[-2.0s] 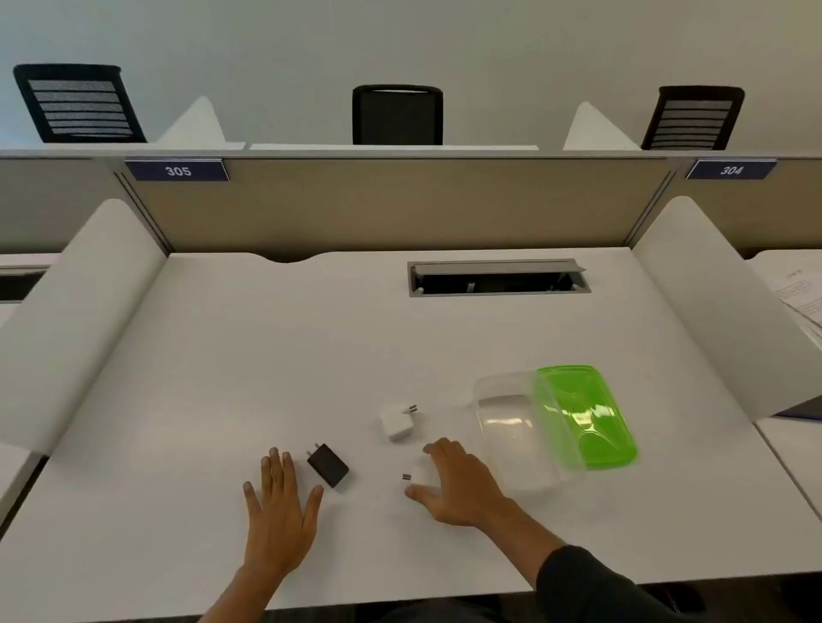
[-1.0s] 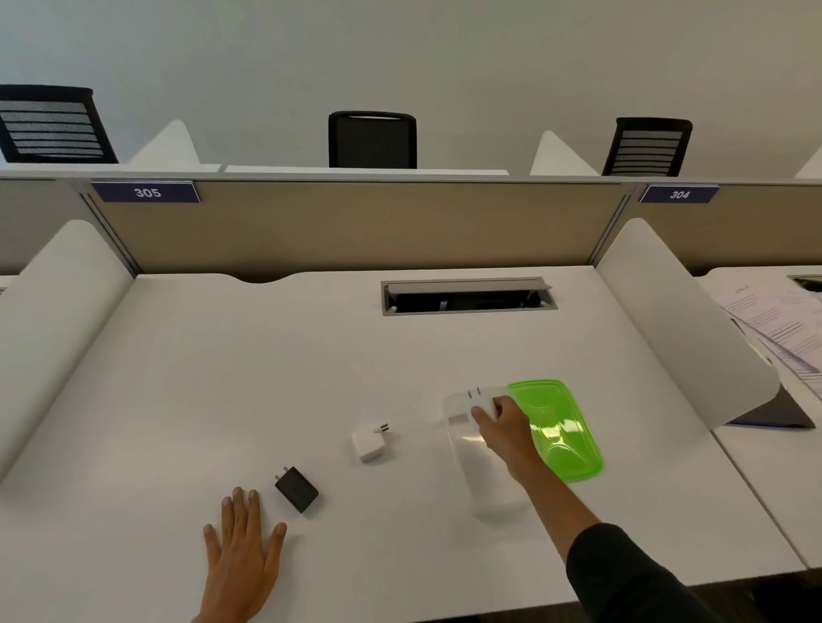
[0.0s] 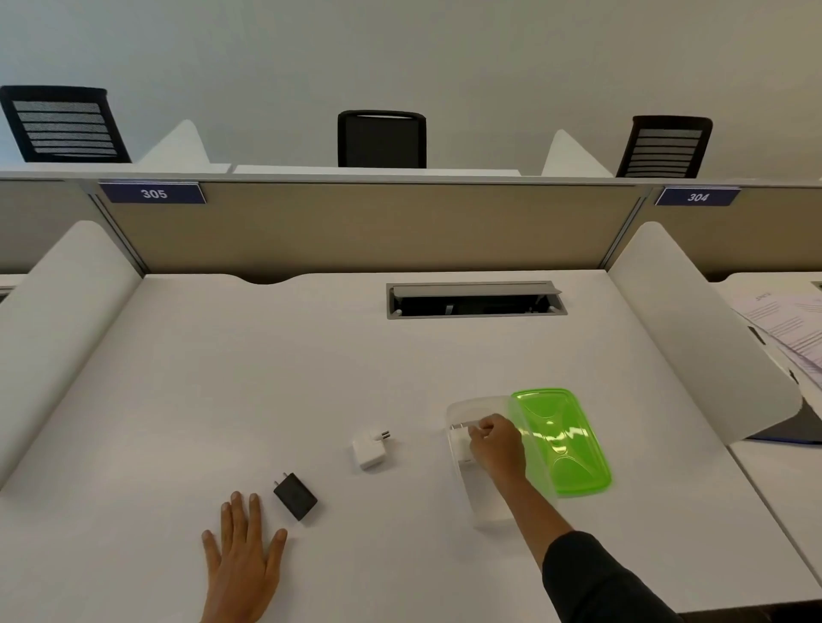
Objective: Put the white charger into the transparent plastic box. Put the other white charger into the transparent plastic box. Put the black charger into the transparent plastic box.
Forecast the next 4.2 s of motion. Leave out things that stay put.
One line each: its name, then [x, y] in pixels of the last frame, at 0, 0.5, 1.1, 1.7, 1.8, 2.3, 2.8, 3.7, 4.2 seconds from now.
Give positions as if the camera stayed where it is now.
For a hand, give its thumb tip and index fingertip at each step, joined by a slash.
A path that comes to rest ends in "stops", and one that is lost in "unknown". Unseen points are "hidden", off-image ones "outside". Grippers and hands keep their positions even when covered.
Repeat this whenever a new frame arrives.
white charger: [369, 451] [369, 451] [366, 460] [471, 403] [486, 413] [487, 441] stops
black charger: [295, 496] [295, 496] [295, 496] [295, 496] [295, 496] [295, 496] [295, 496] [282, 491] [288, 469]
right hand: [475, 431]/[480, 432] [382, 442]/[379, 417] [367, 473]/[369, 444] [461, 417]/[472, 388] [480, 431]/[485, 399] [500, 450]/[488, 425] [502, 446]/[484, 414] [278, 517]/[303, 484] [311, 484]/[316, 464]

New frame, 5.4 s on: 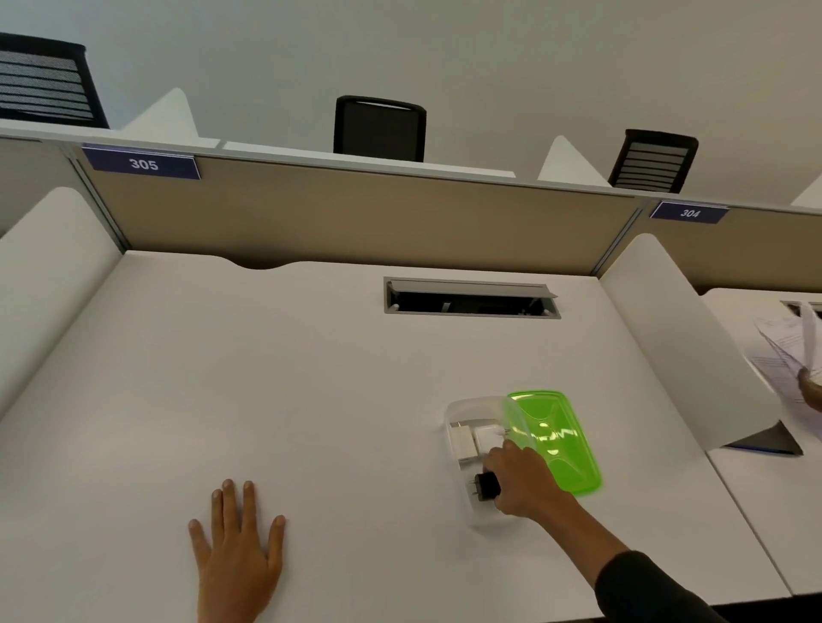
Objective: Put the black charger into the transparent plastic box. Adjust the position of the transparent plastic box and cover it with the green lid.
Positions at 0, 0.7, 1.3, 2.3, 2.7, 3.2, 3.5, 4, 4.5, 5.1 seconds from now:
black charger: [488, 486] [439, 447] stops
transparent plastic box: [495, 461] [495, 461] [495, 461] [438, 449] [423, 447] stops
green plastic lid: [554, 441] [554, 441] [554, 441] [554, 441] [554, 441] [554, 441] [554, 441] [552, 439] [536, 382] [449, 376]
left hand: [279, 522]/[246, 489] [303, 496]/[273, 478] [457, 427]/[441, 403] [393, 465]/[369, 451] [378, 475]/[355, 468] [374, 468]/[352, 461] [366, 458]/[349, 445] [366, 456]/[351, 444] [365, 443]/[350, 428] [398, 409]/[387, 379]
right hand: [505, 493]/[493, 473] [497, 476]/[494, 447] [539, 498]/[549, 477] [500, 431]/[485, 421] [473, 412]/[459, 403] [490, 404]/[491, 396] [527, 465]/[535, 451] [528, 492]/[538, 486] [563, 387]/[567, 386] [513, 339]/[508, 340]

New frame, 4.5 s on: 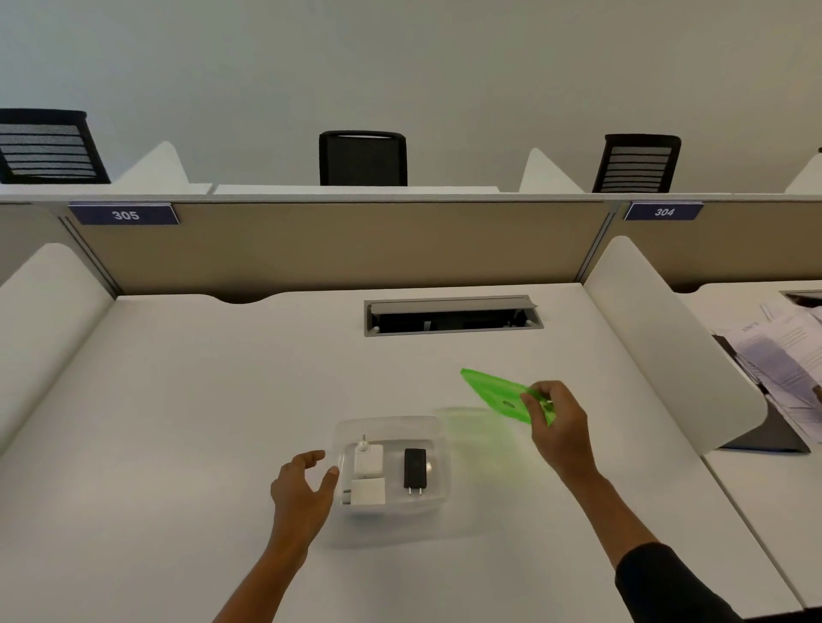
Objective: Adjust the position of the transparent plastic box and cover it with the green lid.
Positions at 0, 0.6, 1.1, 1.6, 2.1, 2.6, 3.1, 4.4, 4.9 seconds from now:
green plastic lid: [507, 396] [414, 396] [399, 451] [395, 457] [391, 460] stops
left hand: [333, 470]/[320, 454] [360, 432]/[349, 404] [347, 476]/[343, 448] [346, 483]/[331, 456] [343, 484]/[328, 454] [336, 432]/[338, 424] [340, 428]/[337, 430] [343, 486]/[331, 488] [342, 491]/[331, 490]
right hand: [529, 399]/[532, 397] [470, 354]/[466, 355] [432, 430]/[445, 410] [429, 438]/[448, 413] [425, 440]/[446, 416] [440, 429]/[444, 430] [437, 428]/[442, 420] [432, 495]/[447, 478] [432, 492]/[446, 479]

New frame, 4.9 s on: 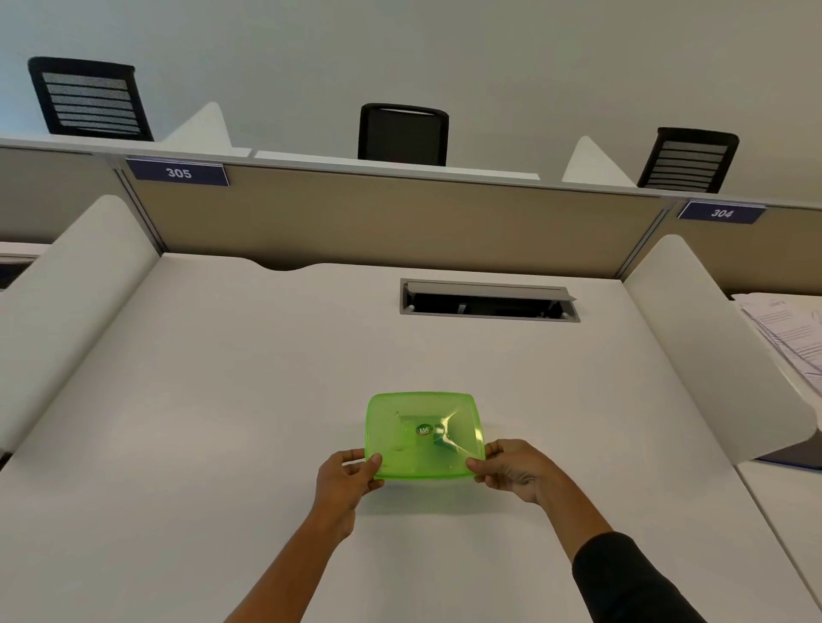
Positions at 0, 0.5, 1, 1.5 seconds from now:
transparent plastic box: [424, 450] [423, 446] [420, 383] [423, 330]
green plastic lid: [424, 434] [423, 432] [420, 371] [423, 319]
left hand: [379, 460]/[366, 458] [378, 457]/[367, 454] [377, 403]/[370, 394] [391, 353]/[381, 337]
right hand: [467, 470]/[481, 459] [467, 467]/[484, 454] [461, 402]/[471, 391] [454, 351]/[466, 340]

